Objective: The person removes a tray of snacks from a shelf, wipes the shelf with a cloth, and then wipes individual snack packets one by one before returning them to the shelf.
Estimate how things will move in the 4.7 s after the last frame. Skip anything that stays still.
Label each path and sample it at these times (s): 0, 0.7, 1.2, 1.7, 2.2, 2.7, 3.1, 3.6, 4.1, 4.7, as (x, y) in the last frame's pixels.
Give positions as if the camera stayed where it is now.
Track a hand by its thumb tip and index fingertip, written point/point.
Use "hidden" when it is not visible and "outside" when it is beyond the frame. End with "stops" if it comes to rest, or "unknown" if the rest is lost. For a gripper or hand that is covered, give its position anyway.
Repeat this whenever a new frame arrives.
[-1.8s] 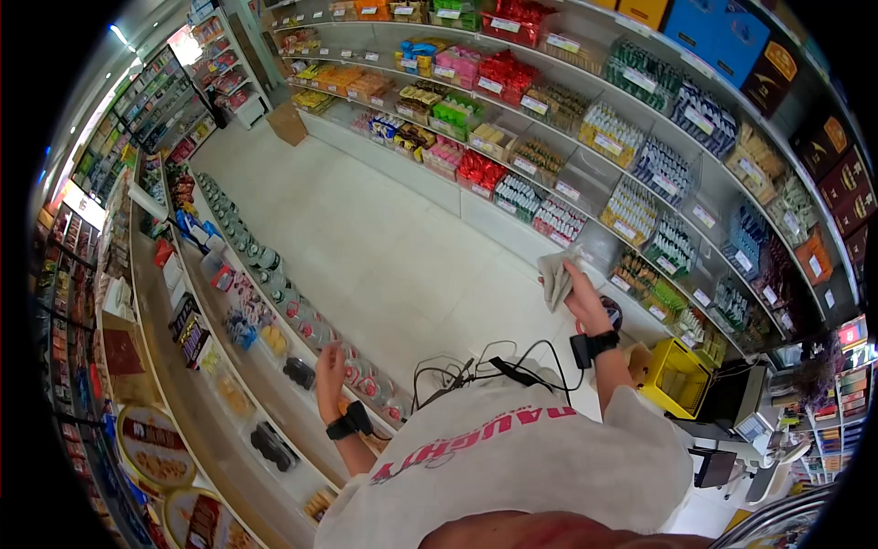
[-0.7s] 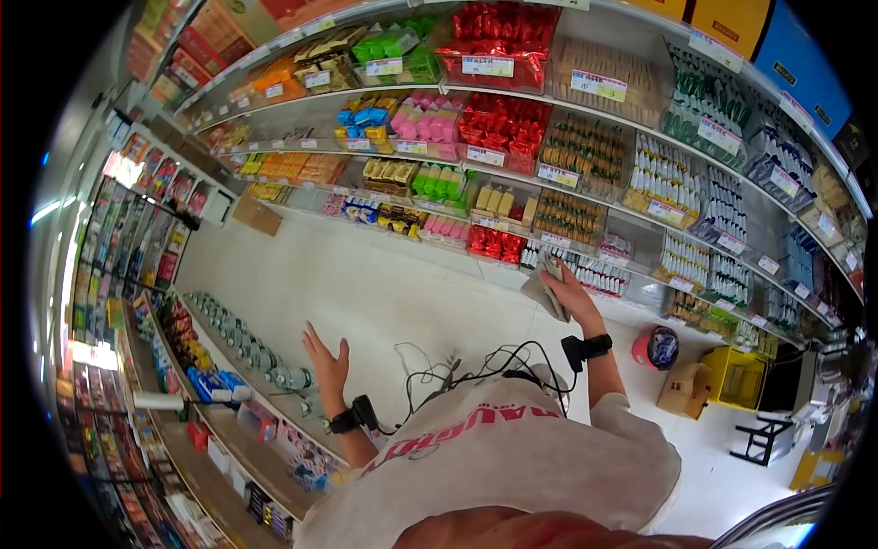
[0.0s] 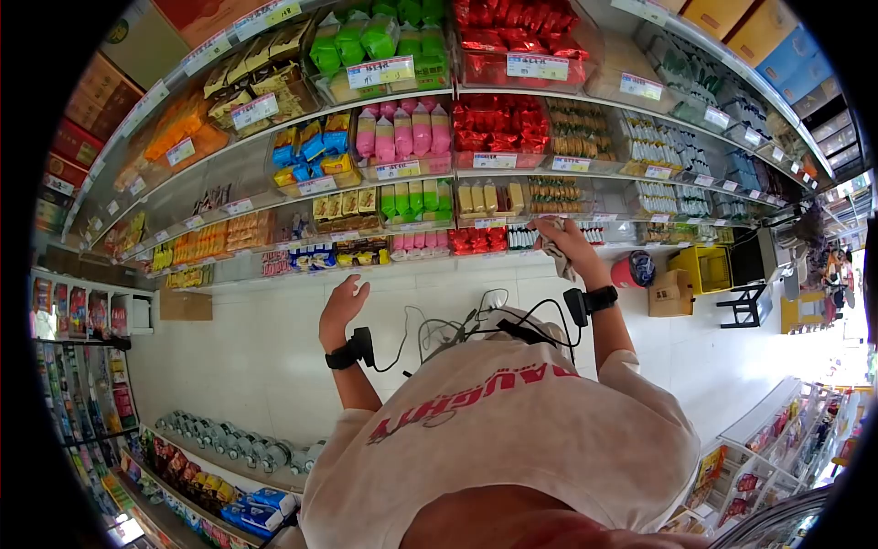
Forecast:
grey cloth: (557, 254) (525, 179) (523, 175) (522, 177) (526, 181) (526, 183) (527, 183) (534, 231) (537, 279) (528, 292)
clear tray of red snack packets: (501, 129) (501, 129) (498, 133) (499, 132) (501, 137) (503, 137) (506, 136) (511, 153) (510, 183) (472, 209)
left hand: (369, 284)/(359, 276) (434, 162)/(432, 159) (467, 164)/(459, 169) (476, 165)/(476, 176) (469, 151)/(475, 156) (471, 153)/(471, 156) (480, 163)/(480, 165) (485, 203)/(479, 201) (474, 243)/(482, 237) (456, 283)/(461, 269)
right hand: (540, 222)/(532, 227) (523, 149)/(519, 157) (521, 147)/(516, 156) (522, 148)/(516, 156) (523, 148)/(517, 158) (527, 149)/(523, 159) (532, 153)/(528, 163) (539, 194)/(533, 209) (544, 238)/(537, 251) (522, 252)/(522, 266)

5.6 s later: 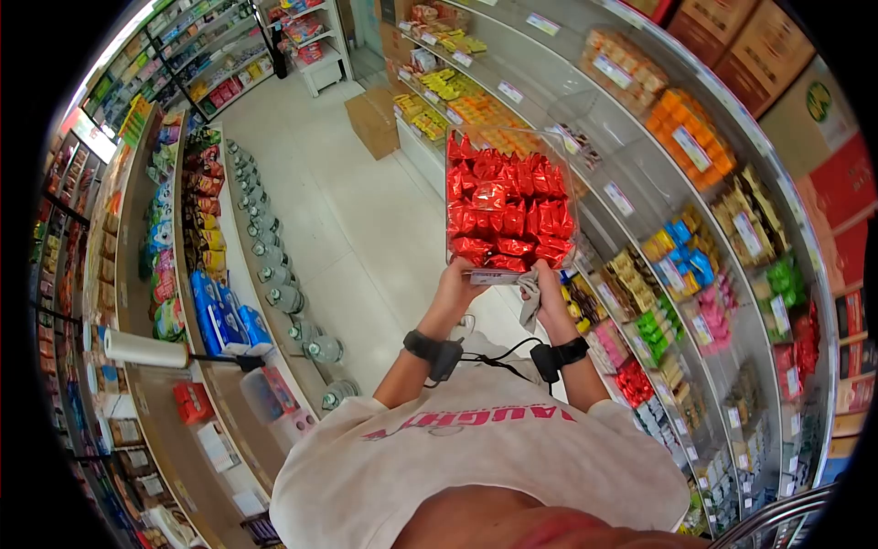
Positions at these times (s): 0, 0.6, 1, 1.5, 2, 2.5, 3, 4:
grey cloth: (530, 296) (457, 117) (435, 84) (423, 77) (423, 75) (435, 68) (461, 61) (482, 67)
clear tray of red snack packets: (510, 206) (449, 71) (458, 52) (458, 47) (459, 47) (466, 40) (481, 37) (497, 50)
left hand: (470, 261)/(485, 253) (418, 91)/(428, 90) (421, 60)/(431, 63) (418, 50)/(424, 54) (421, 51)/(427, 54) (431, 43)/(436, 45) (453, 37)/(453, 39) (475, 41)/(480, 47)
right hand: (537, 258)/(529, 271) (464, 95)/(458, 103) (456, 68)/(447, 74) (445, 65)/(436, 69) (445, 64)/(437, 68) (456, 56)/(448, 59) (479, 49)/(470, 53) (500, 53)/(492, 57)

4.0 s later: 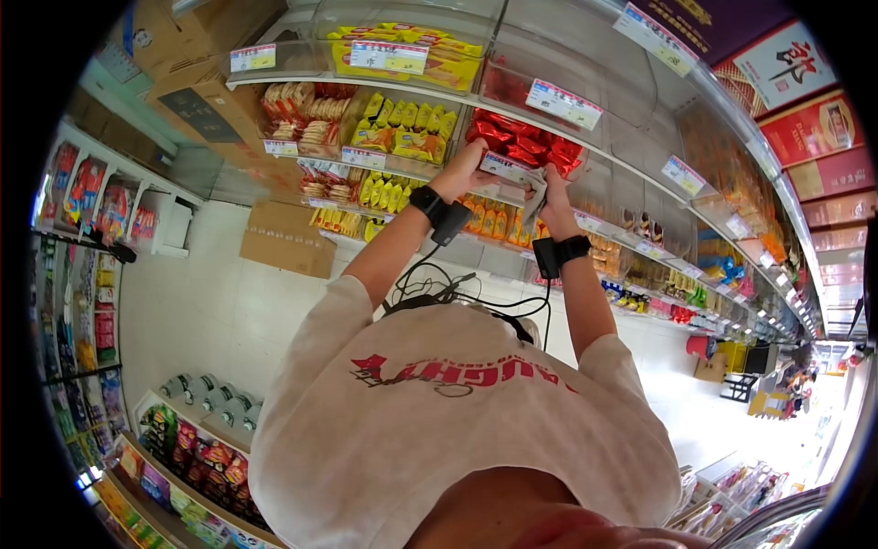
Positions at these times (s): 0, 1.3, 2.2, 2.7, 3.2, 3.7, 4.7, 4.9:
grey cloth: (535, 199) (541, 262) (543, 202) (455, 220) (427, 250) (455, 243) (583, 292) (592, 294)
red foil snack packet: hidden (487, 154) (521, 208) (420, 240) (403, 277) (425, 271) (567, 319) (572, 323)
left hand: (487, 144)/(496, 149) (496, 164)/(489, 149) (512, 227)/(542, 188) (413, 247)/(415, 221) (394, 283)/(404, 273) (396, 266)/(408, 254) (567, 300)/(564, 301) (580, 300)/(576, 296)
right hand: (549, 160)/(537, 170) (565, 242)/(549, 236) (542, 199)/(526, 195) (441, 222)/(449, 204) (412, 255)/(421, 245) (444, 251)/(447, 242) (578, 300)/(589, 285) (582, 307)/(583, 293)

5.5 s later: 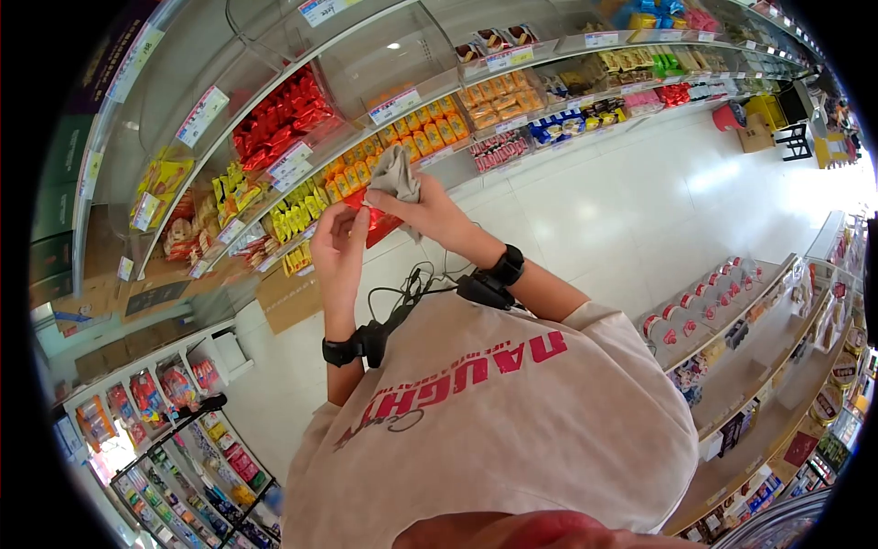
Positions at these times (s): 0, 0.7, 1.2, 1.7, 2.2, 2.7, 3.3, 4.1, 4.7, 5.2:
grey cloth: (395, 176) (314, 219) (270, 269) (264, 295) (254, 290) (258, 315) (330, 281) (326, 294) (290, 300) (276, 276)
red foil snack packet: (373, 217) (291, 235) (264, 297) (256, 308) (241, 296) (243, 311) (290, 269) (281, 271) (262, 285) (247, 290)
left hand: (365, 214)/(357, 206) (290, 245)/(284, 241) (251, 295)/(252, 286) (260, 316)/(254, 301) (244, 309)/(230, 300) (231, 313)/(263, 276) (278, 287)/(273, 251) (261, 287)/(297, 294) (237, 290)/(273, 295) (241, 306)/(242, 290)
right hand: (376, 193)/(377, 189) (303, 228)/(304, 208) (258, 284)/(262, 272) (249, 299)/(257, 296) (237, 285)/(246, 278) (246, 321)/(232, 294) (308, 283)/(307, 258) (297, 293)/(302, 269) (265, 308)/(271, 291) (263, 277)/(267, 271)

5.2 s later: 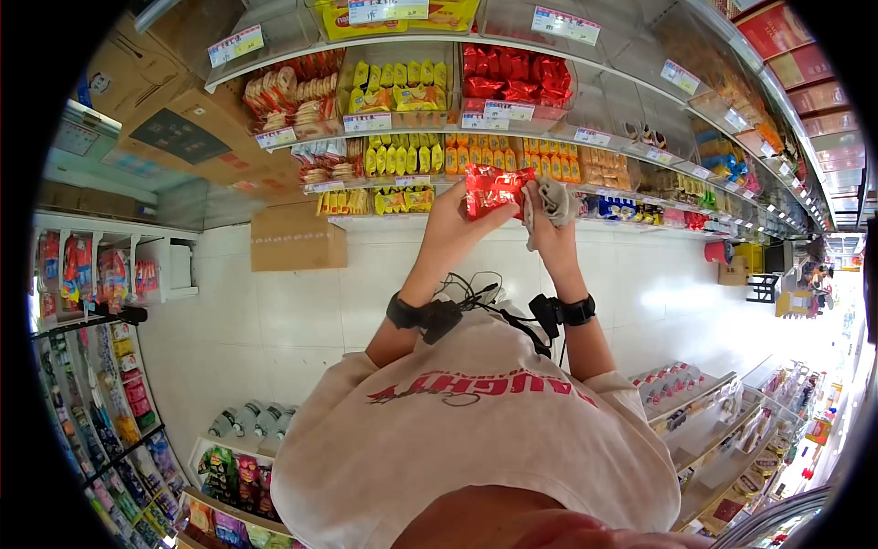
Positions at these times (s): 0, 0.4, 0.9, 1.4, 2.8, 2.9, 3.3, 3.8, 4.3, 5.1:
grey cloth: (550, 202) (576, 205) (648, 227) (677, 246) (506, 209) (509, 207) (497, 212) (590, 223) (645, 246) (595, 186)
red foil snack packet: (495, 191) (523, 200) (619, 225) (654, 254) (460, 208) (457, 213) (456, 207) (553, 236) (627, 224) (583, 158)
left hand: (508, 202)/(502, 187) (525, 210)/(519, 187) (624, 230)/(610, 208) (658, 261)/(652, 241) (456, 198)/(455, 195) (459, 206)/(456, 206) (467, 204)/(461, 201) (567, 221)/(559, 219) (629, 201)/(620, 211) (572, 157)/(572, 154)
right hand: (529, 192)/(527, 189) (551, 194)/(547, 186) (639, 207)/(632, 213) (667, 228)/(666, 234) (489, 192)/(484, 191) (483, 191)/(482, 191) (474, 205)/(472, 198) (579, 215)/(568, 216) (639, 244)/(633, 232) (590, 173)/(585, 168)

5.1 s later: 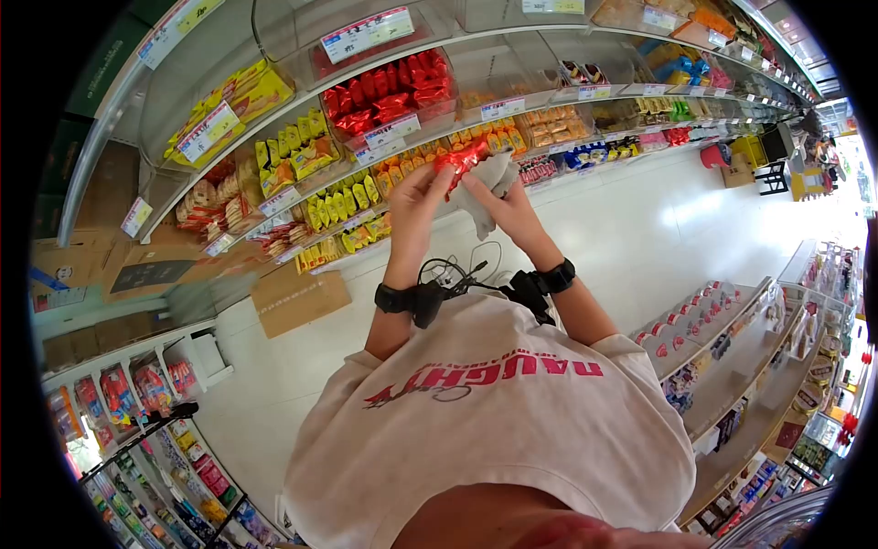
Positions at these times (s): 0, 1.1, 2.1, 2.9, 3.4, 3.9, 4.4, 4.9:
grey cloth: (488, 187) (562, 90) (513, 77) (453, 90) (360, 117) (409, 89) (391, 120) (381, 130)
red foil snack packet: (462, 162) (540, 92) (493, 90) (502, 89) stops
red foil snack packet: hidden hidden hidden hidden (341, 118) (340, 111) (348, 137) (347, 170)
left hand: (446, 170)/(450, 163) (538, 79)/(541, 87) (495, 74)/(500, 77) (394, 106)/(391, 103) (349, 136)/(344, 112) (335, 121)/(329, 112) (351, 129)/(344, 118) (350, 160)/(339, 142)
right hand: (475, 177)/(472, 171) (562, 82)/(547, 88) (511, 87)/(513, 74) (445, 92)/(441, 95) (368, 127)/(354, 103) (393, 88)/(391, 92) (369, 127)/(370, 117) (358, 136)/(358, 134)

